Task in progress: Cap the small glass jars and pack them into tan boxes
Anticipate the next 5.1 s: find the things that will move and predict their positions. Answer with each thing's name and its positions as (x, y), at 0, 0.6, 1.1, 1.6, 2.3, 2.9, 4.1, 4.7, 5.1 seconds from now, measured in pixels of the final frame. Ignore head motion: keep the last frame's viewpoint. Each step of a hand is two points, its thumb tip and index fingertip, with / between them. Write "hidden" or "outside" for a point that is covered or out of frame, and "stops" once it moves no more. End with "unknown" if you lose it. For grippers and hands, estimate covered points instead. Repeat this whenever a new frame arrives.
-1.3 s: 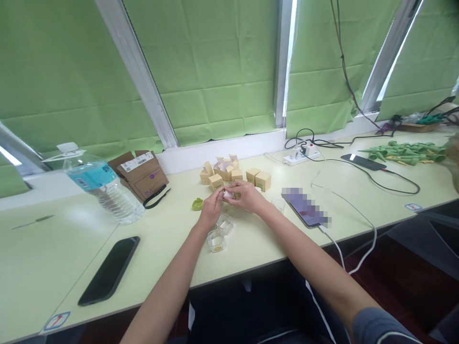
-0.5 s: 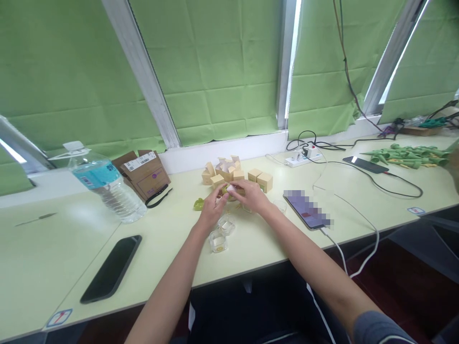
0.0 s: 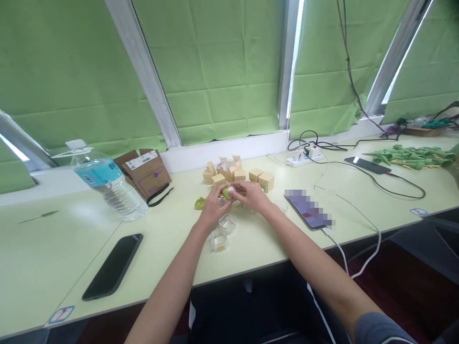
small clear glass jar: (227, 225) (227, 225) (227, 222) (222, 221) (229, 208) (236, 192) stops
green jar cap: (226, 194) (222, 191) (221, 191) (220, 191) (218, 190) (220, 189) (227, 193) stops
pale pink round insert: (231, 190) (226, 188) (225, 188) (224, 188) (222, 187) (225, 185) (231, 191) hidden hidden
left hand: (234, 199)/(230, 186) (226, 197)/(222, 184) (224, 197)/(222, 184) (223, 197)/(220, 183) (222, 195)/(219, 183) (226, 193)/(221, 182) (230, 198)/(227, 183) stops
right hand: (230, 193)/(228, 186) (225, 220)/(222, 209) (231, 222)/(226, 210) (228, 222)/(224, 207) (232, 214)/(230, 201) (236, 197)/(232, 184) (233, 197)/(226, 184) (233, 196)/(227, 183) (231, 198)/(228, 181)

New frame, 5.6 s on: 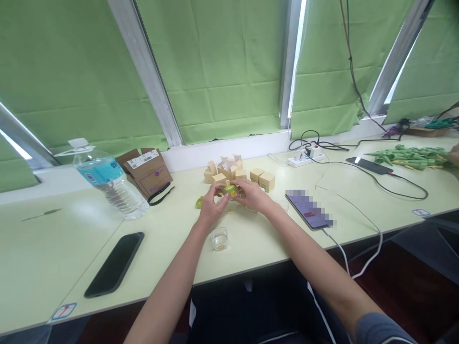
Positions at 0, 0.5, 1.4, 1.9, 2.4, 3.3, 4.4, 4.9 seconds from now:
small clear glass jar: (235, 193) (233, 195) (229, 198) (222, 203) (221, 208) (221, 212) stops
green jar cap: (229, 189) (231, 191) (227, 194) (221, 199) (220, 203) (220, 206) (220, 206) hidden
green jar cap: (199, 204) (199, 204) (199, 204) hidden hidden hidden (217, 191) (224, 194)
left hand: (228, 195)/(224, 186) (233, 197)/(227, 189) (229, 196)/(223, 195) (224, 203)/(215, 201) (223, 210)/(215, 207) (207, 196)/(209, 197) (224, 195)/(218, 182) (232, 198)/(228, 187)
right hand: (234, 198)/(228, 184) (235, 200)/(233, 188) (231, 206)/(229, 191) (236, 195)/(232, 193) (238, 203)/(234, 203) (241, 205)/(241, 204) (233, 198)/(234, 197) (233, 196)/(229, 193)

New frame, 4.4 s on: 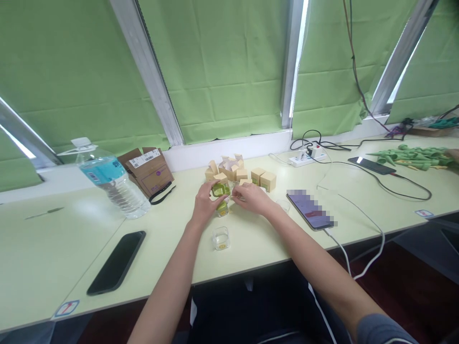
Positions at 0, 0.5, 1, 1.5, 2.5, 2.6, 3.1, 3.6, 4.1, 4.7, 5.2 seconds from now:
green jar cap: (218, 190) (225, 193) (228, 195) (230, 195) stops
left hand: (225, 194)/(219, 181) (233, 198)/(229, 186) (234, 200)/(232, 188) (231, 200)/(234, 187) (233, 201)/(236, 190) (233, 201)/(236, 190) (235, 202)/(237, 190) (236, 202)/(236, 189) (234, 199)/(233, 187) (232, 201)/(233, 188) (232, 202)/(236, 189)
right hand: (234, 198)/(234, 197) (234, 195)/(230, 192) (234, 196)/(232, 195) (234, 195)/(233, 195) (235, 195)/(235, 198) (235, 196)/(235, 199) (236, 197)/(236, 201) (234, 197)/(235, 200) (237, 189)/(235, 183) (234, 195)/(232, 188) (237, 194)/(235, 191)

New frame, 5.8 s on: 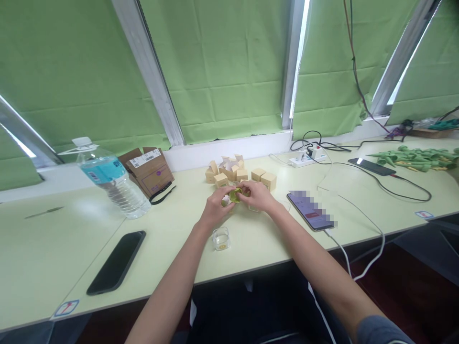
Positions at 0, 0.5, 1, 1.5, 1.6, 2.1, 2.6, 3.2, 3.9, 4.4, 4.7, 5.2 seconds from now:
green jar cap: (235, 195) (234, 195) (235, 195) (235, 196) (235, 196) (235, 196) (235, 195) (234, 194) (220, 189) (216, 186) (215, 187) (225, 187)
left hand: (233, 202)/(236, 190) (232, 202)/(237, 190) (233, 201)/(237, 191) (234, 202)/(238, 191) (233, 201)/(239, 191) (234, 202)/(238, 190) (234, 201)/(238, 190) (234, 201)/(237, 190) (226, 192)/(220, 184) (222, 189)/(216, 182) (221, 189)/(214, 183) (230, 192)/(225, 183)

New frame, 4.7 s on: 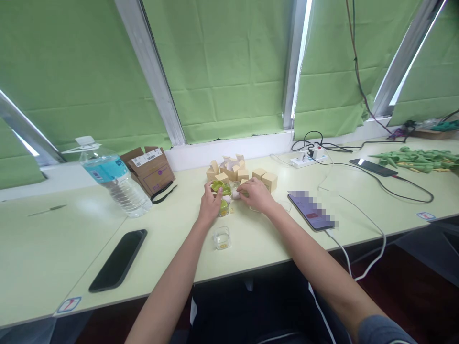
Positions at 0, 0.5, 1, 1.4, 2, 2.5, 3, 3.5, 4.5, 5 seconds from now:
green jar cap: (216, 186) (226, 187) (232, 190) (224, 186) (225, 187) (226, 190) (228, 191) stops
pale pink round insert: hidden hidden hidden (235, 196) (238, 182) (235, 184) (235, 187) (235, 189) (235, 187) (234, 191)
left hand: (222, 188)/(215, 182) (231, 192)/(226, 183) (235, 197)/(232, 185) (229, 192)/(223, 181) (229, 193)/(225, 182) (230, 195)/(228, 183) (233, 196)/(229, 182) (233, 196)/(230, 183) (234, 195)/(231, 184) (230, 192)/(231, 186)
right hand: (241, 194)/(238, 193) (237, 200)/(239, 197) (236, 207)/(242, 204) (236, 200)/(240, 198) (237, 188)/(236, 182) (237, 189)/(234, 181) (236, 189)/(233, 181) (236, 189)/(233, 183) (235, 192)/(233, 182) (234, 195)/(229, 186)

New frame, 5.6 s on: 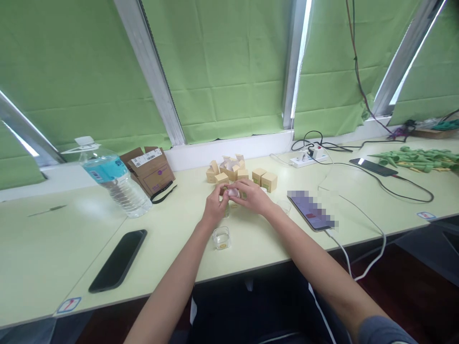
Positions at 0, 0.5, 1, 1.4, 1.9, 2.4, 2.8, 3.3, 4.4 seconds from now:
left hand: (227, 192)/(229, 187) (229, 193)/(231, 188) (227, 190)/(229, 187) (228, 191)/(230, 187) (228, 191)/(232, 187) (237, 198)/(233, 183) (234, 198)/(231, 182) (232, 199)/(232, 183) (229, 192)/(234, 185)

